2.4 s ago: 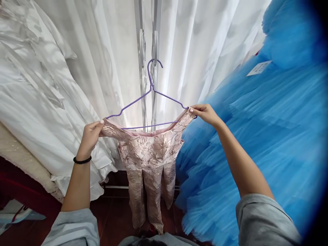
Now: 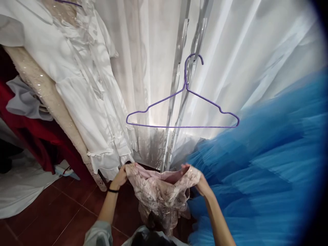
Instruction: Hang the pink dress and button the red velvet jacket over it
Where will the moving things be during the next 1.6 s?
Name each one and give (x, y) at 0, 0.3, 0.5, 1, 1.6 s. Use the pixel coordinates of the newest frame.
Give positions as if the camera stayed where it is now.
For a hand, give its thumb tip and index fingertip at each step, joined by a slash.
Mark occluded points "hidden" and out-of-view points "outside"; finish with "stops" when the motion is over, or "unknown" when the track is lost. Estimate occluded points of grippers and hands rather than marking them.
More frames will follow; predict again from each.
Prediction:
pink floral dress: (163, 197) (157, 183) (152, 174) (163, 174) (178, 167)
left hand: (135, 171)/(134, 167) (118, 126)/(119, 120) (124, 114)/(125, 108) (141, 114)/(137, 113) (141, 113)/(140, 108)
right hand: (188, 172)/(184, 165) (194, 152)/(192, 141) (193, 157)/(197, 140) (224, 143)/(219, 135) (217, 120)/(221, 122)

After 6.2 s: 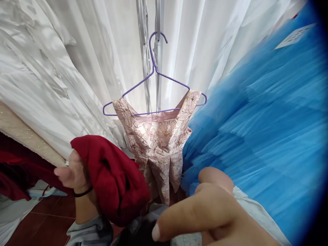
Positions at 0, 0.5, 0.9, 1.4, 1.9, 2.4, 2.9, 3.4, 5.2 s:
red velvet jacket: (115, 178) (112, 157) (103, 158) (88, 148) (91, 136) (123, 125) (131, 127) (127, 136) (133, 130)
left hand: (57, 167)/(98, 141) (84, 148)/(100, 129) (104, 121)/(96, 109) (77, 119)/(74, 115) (60, 103)/(54, 101) (118, 94)/(119, 93) (122, 103)/(122, 104) (121, 101)/(120, 108) (147, 90)/(147, 90)

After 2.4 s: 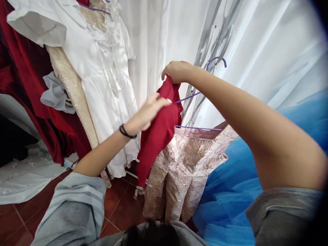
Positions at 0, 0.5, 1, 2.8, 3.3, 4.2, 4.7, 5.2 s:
red velvet jacket: (159, 130) (164, 134) (160, 142) (165, 138) (171, 136) (208, 127) (209, 124) (198, 129)
purple wire hanger: (202, 101) (202, 101) (202, 101) (205, 101) (207, 92) stops
left hand: (171, 104)/(169, 102) (164, 110)/(162, 111) (164, 109)/(160, 114) (191, 104)/(190, 104) (182, 94)/(175, 102) (184, 110)/(178, 114) (173, 99)/(171, 100) (197, 97)/(190, 104)
right hand: (167, 84)/(166, 82) (175, 95)/(174, 93) (175, 113)/(179, 118) unknown

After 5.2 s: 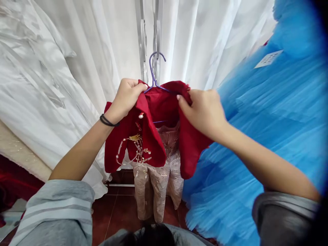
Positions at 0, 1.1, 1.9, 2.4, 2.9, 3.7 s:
red velvet jacket: (156, 123) (156, 119) (153, 134) (161, 131) (158, 130) (154, 133)
left hand: (147, 92)/(142, 100) (133, 95)/(127, 93) (151, 109)/(147, 111) (147, 99)/(150, 98) (148, 132)/(145, 129) (131, 142)/(129, 137)
right hand: (176, 103)/(181, 106) (185, 87)/(188, 89) (157, 139)/(161, 118) (143, 140)/(137, 136) (163, 160)/(166, 153) (189, 160)/(198, 158)

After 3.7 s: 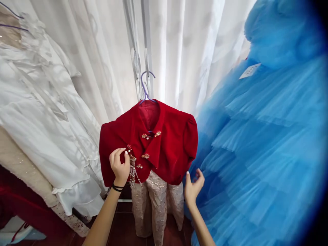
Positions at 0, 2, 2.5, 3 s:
pink floral dress: (156, 200) (153, 173) (153, 167) (149, 166)
left hand: (127, 152)/(125, 147) (124, 163)/(131, 163) (134, 174)/(134, 174) (103, 141)/(100, 132)

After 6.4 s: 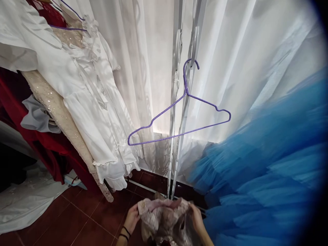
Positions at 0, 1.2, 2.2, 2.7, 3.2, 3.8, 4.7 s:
pink floral dress: (164, 220) (160, 195) (163, 186) (169, 183) (187, 177) (192, 173) (176, 173)
left hand: (146, 203)/(146, 200) (120, 143)/(118, 143) (136, 126)/(131, 124) (146, 124)/(141, 127) (145, 121)/(142, 122) (148, 121)/(144, 121) unknown

